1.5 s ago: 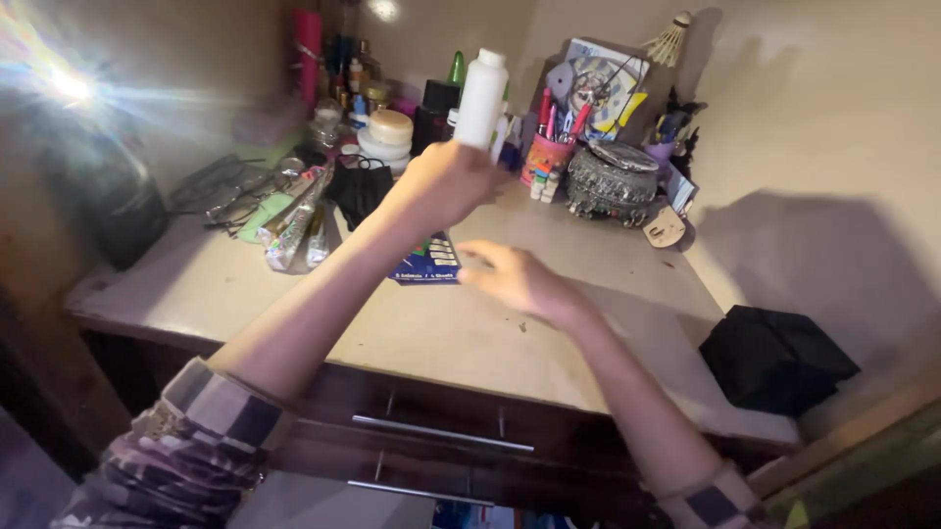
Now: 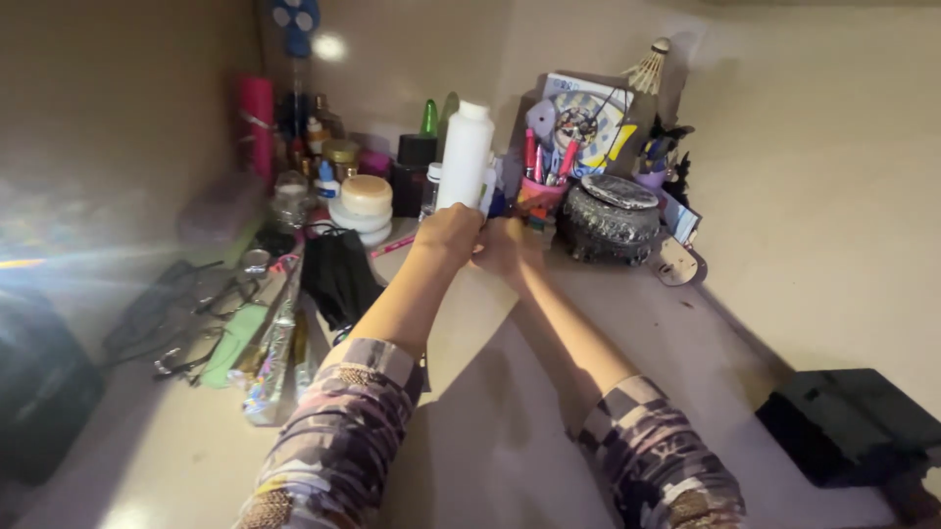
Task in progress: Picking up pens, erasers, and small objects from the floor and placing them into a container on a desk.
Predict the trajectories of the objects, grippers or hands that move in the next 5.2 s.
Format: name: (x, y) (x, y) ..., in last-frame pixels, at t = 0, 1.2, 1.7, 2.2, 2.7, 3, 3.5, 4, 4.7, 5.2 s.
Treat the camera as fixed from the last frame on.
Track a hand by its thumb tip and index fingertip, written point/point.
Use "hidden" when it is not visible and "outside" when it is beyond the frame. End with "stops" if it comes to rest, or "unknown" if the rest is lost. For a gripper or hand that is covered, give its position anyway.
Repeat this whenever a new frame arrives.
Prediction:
pink pencil: (393, 245) (393, 245) (393, 245) (393, 245) (393, 245) (393, 245) (393, 245) (393, 245) (392, 264) (392, 279)
left hand: (467, 241)/(468, 236) (537, 172)/(540, 165) (553, 194)/(555, 187) (538, 192)/(539, 192) (533, 193)/(531, 199) (564, 191)/(548, 193) (633, 151)/(650, 137) outside (449, 367)/(435, 303) (382, 454)/(362, 374)
right hand: (486, 253)/(485, 242) (585, 165)/(558, 149) (574, 153)/(567, 138) (586, 163)/(587, 155) (582, 168)/(582, 161) (580, 160)/(579, 149) (654, 261)/(620, 239) outside (485, 272)/(465, 258) (396, 271)/(373, 251)

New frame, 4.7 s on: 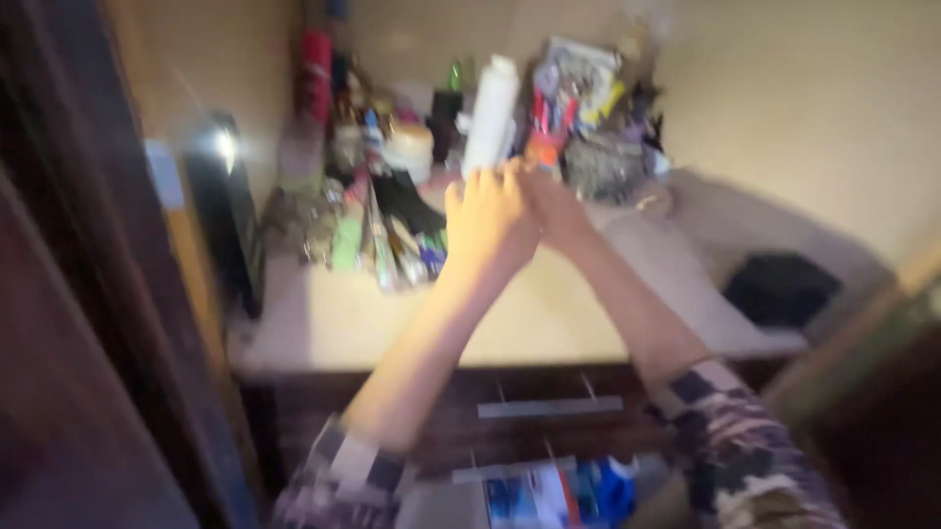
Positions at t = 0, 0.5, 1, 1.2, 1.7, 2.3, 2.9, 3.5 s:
pink pencil: (434, 187) (434, 195) (515, 106) (548, 108) (628, 65) (575, 75) (558, 97) (567, 95)
left hand: (531, 207)/(516, 170) (487, 268)/(470, 217) (494, 153)/(462, 134) (549, 102)/(522, 80) (584, 80)/(582, 93) (543, 126)/(548, 127) (556, 129)/(559, 134) (606, 107)/(599, 103)
right hand: (536, 162)/(518, 154) (444, 183)/(425, 167) (556, 116)/(561, 112) (589, 123)/(609, 115) (615, 80)/(609, 78) (567, 89)/(571, 76) (544, 101)/(557, 94) (597, 92)/(582, 99)

